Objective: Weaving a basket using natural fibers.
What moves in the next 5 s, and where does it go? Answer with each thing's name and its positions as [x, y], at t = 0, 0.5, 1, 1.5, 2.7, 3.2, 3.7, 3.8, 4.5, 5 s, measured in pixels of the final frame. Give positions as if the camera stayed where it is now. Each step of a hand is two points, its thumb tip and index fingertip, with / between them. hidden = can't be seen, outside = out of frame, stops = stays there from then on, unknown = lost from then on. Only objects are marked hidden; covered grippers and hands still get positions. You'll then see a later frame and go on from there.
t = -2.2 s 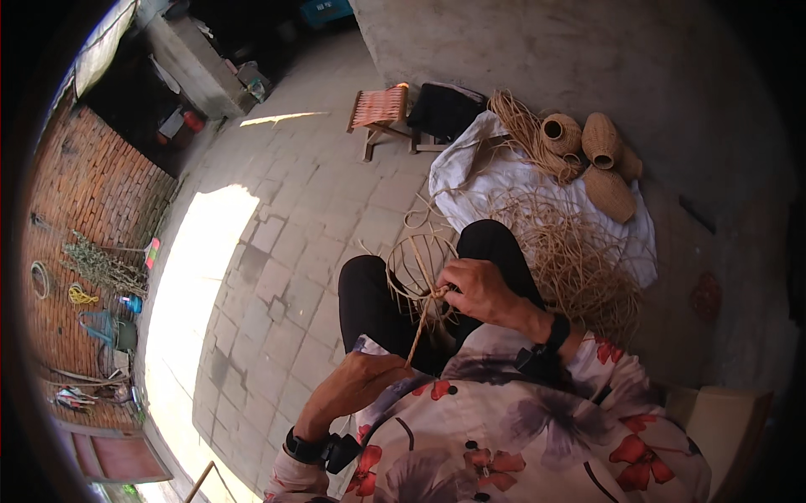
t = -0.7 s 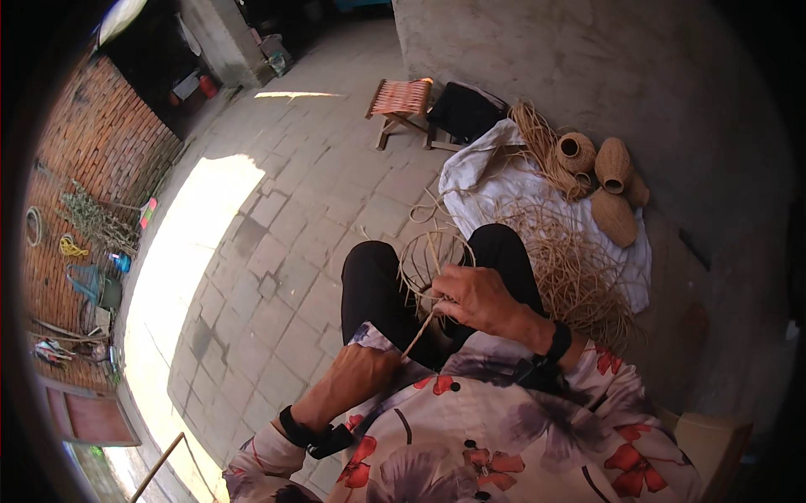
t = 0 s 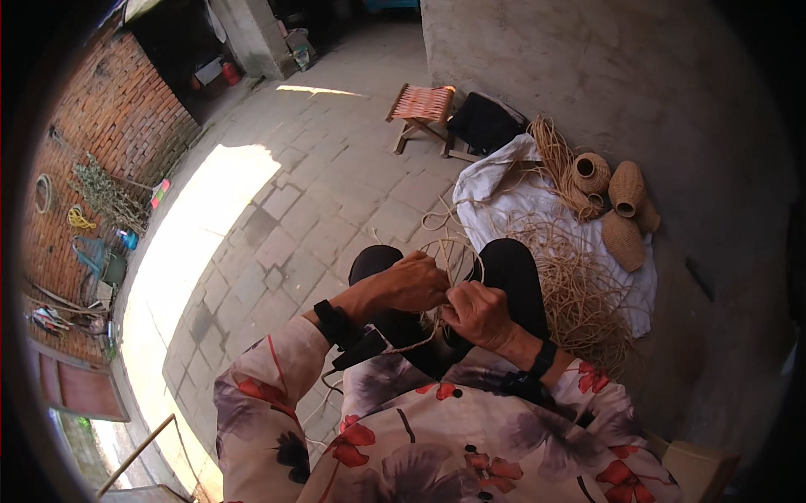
long twisted fiber cord: [409, 346] [411, 340] [318, 295] [390, 330] [409, 288] [236, 233] [318, 294] [317, 293] [317, 291] [327, 277]
left hand: [438, 300]/[432, 296] [433, 301]/[426, 297] [219, 270]/[202, 267] [395, 284]/[395, 263] [377, 275]/[380, 287] [224, 270]/[215, 263] [443, 314]/[445, 303] [445, 313]/[445, 302] [440, 303]/[435, 301] [432, 298]/[427, 294]
right hand: [447, 300]/[455, 301] [451, 301]/[454, 289] [441, 318]/[445, 314] [451, 331]/[446, 327] [457, 336]/[450, 333] [439, 349]/[426, 342] [440, 349]/[441, 345] [448, 348]/[447, 344] [457, 340]/[451, 334] [465, 342]/[459, 337]

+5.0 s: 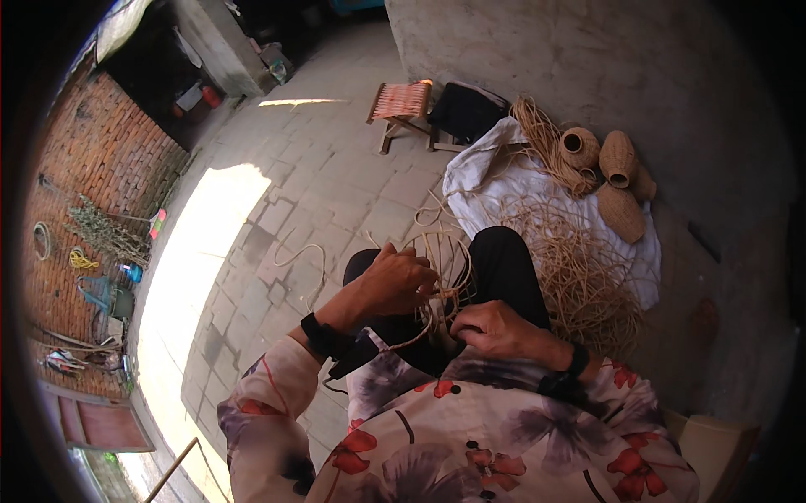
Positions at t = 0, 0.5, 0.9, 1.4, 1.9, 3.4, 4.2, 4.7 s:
long twisted fiber cord: [317, 287] [430, 294] [433, 286] [318, 296] [378, 308] [397, 300] [398, 356] [427, 363]
left hand: [424, 295]/[419, 292] [424, 286]/[429, 282] [411, 282]/[430, 270] [219, 269]/[225, 265] [319, 299]/[318, 291] [395, 314]/[394, 296] [385, 307]/[383, 290] [433, 300]/[435, 295]
right hand: [462, 335]/[456, 331] [466, 300]/[458, 297] [455, 285]/[445, 282] [430, 322]/[430, 314] [436, 333]/[433, 327] [446, 342]/[444, 334] [451, 338]/[449, 334] [452, 348]/[454, 347]

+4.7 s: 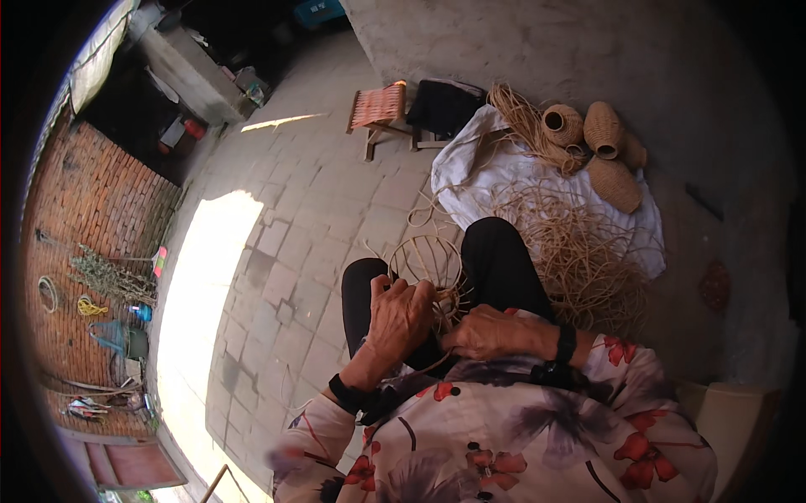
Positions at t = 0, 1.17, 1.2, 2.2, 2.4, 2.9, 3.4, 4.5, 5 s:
long twisted fiber cord: [431, 365] [437, 290] [437, 290] [395, 333] [396, 339] [407, 337] [407, 290] [481, 261] [467, 233]
left hand: [428, 302]/[429, 297] [417, 290]/[400, 260] [417, 289]/[400, 259] [381, 236]/[383, 222] [376, 251]/[377, 241] [391, 246]/[398, 254] [394, 250]/[395, 256] [418, 301]/[415, 292] [440, 304]/[445, 290]
right hand: [454, 347]/[456, 345] [463, 302]/[458, 293] [461, 297]/[455, 287] [403, 265]/[409, 269] [402, 231]/[408, 235] [386, 235]/[390, 235] [385, 243]/[388, 240] [499, 237]/[510, 247] [476, 221]/[482, 231]

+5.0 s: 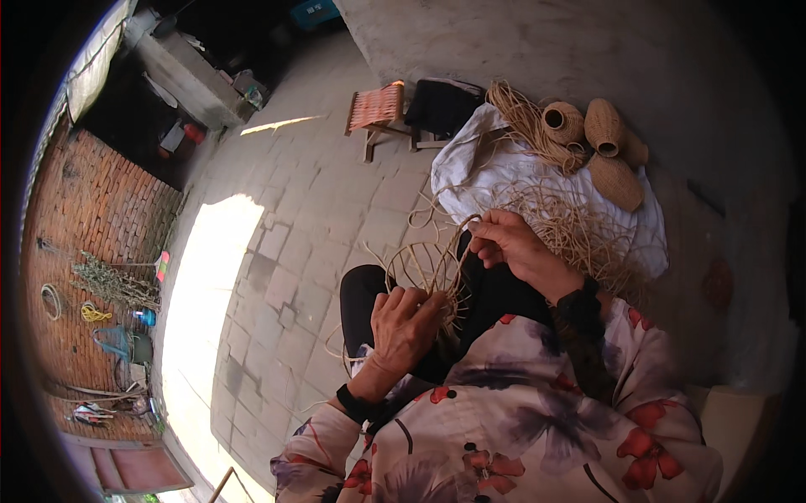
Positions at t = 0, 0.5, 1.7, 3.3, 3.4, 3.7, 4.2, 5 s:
long twisted fiber cord: [465, 239] [450, 299] [446, 299] [477, 287] [476, 284] [463, 292] [474, 292] [473, 291]
left hand: [438, 312]/[443, 298] [439, 311]/[439, 300] [425, 310]/[416, 300] [322, 301]/[321, 297] [330, 300]/[329, 296] [351, 296]/[350, 291] [340, 304]/[338, 297] [244, 349]/[230, 342]
right hand: [473, 227]/[480, 237] [462, 308]/[463, 299] [467, 304]/[478, 301] [578, 246]/[579, 231] [575, 246]/[575, 226] [489, 295]/[486, 285] [556, 236]/[554, 219] [637, 237]/[641, 234]

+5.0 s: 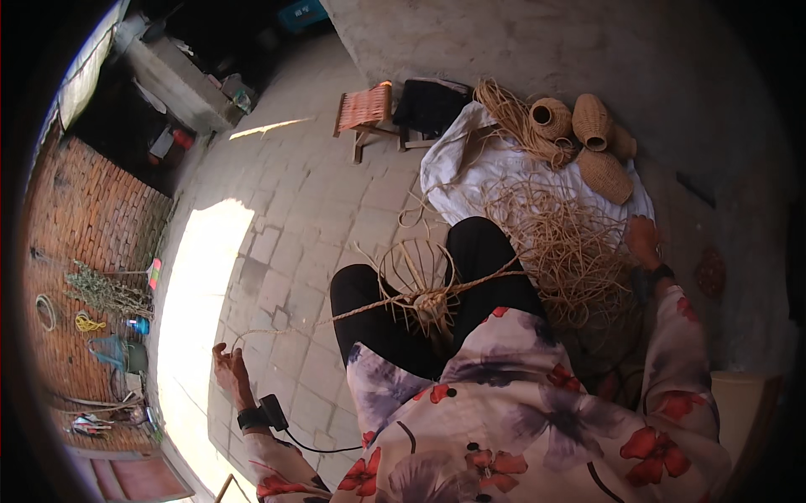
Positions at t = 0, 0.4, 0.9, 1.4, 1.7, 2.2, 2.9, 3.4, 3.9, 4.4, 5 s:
long twisted fiber cord: [466, 285] [389, 293] [500, 281] [461, 291] [458, 299] [418, 267] [401, 235] [407, 221] [431, 235] [407, 209] [424, 228]
left hand: [238, 353]/[223, 346] [317, 297]/[308, 277] [376, 268]/[376, 247] [417, 301]/[419, 281] [419, 300]/[423, 285] [431, 316]/[426, 298] [398, 236]/[399, 235] [412, 237]/[408, 239] [412, 246]/[417, 245] [409, 254]/[422, 248] [414, 238]/[422, 245]
right hand: [627, 228]/[631, 224] [464, 294]/[470, 286] [677, 237]/[678, 234] [480, 283]/[482, 272] [477, 303]/[482, 299] [418, 267]/[428, 254] [397, 226]/[406, 225] [410, 237]/[419, 232] [433, 240]/[432, 225] [429, 254]/[428, 238] [430, 228]/[438, 222]

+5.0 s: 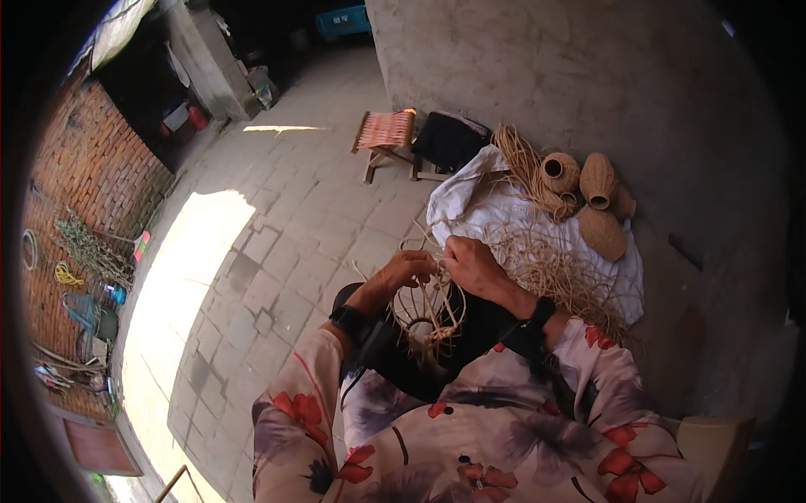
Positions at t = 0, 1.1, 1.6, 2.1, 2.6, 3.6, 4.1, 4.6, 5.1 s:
long twisted fiber cord: [438, 259] [458, 294] [483, 294] [486, 297] [529, 268] [445, 280] [453, 292] [460, 315] [458, 318]
right hand: [444, 260]/[452, 256] [475, 315]/[469, 310] [629, 259]/[632, 256] [515, 307]/[505, 306] [562, 266]/[563, 263] [445, 285]/[451, 270] [455, 293]/[456, 296] [468, 334]/[469, 336] [464, 336]/[464, 336]

